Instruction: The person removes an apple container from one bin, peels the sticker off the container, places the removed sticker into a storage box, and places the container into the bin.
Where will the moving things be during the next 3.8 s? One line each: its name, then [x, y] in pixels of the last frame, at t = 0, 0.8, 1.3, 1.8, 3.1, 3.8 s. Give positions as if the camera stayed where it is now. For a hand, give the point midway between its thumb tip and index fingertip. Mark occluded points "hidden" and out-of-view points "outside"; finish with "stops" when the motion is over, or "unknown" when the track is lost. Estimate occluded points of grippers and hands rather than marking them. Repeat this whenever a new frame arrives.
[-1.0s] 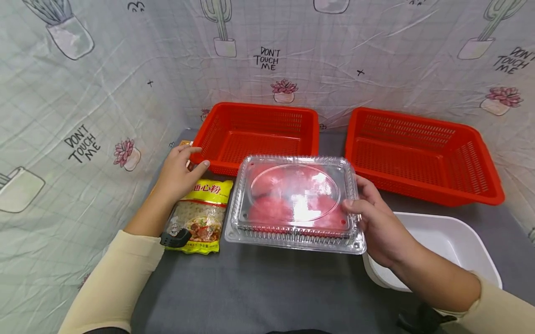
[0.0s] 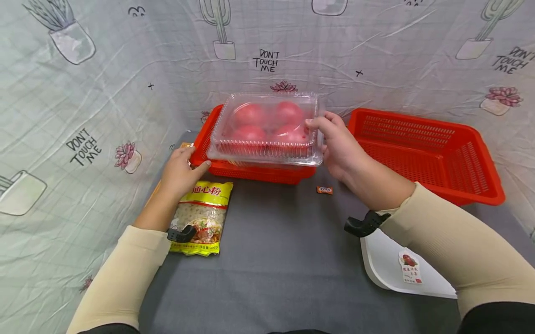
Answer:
clear plastic container of red apples: [267, 128] [251, 120] [244, 127] [243, 134] [245, 143] hidden
right hand: [310, 115] [282, 105] [269, 114] [267, 118] [271, 136] unknown

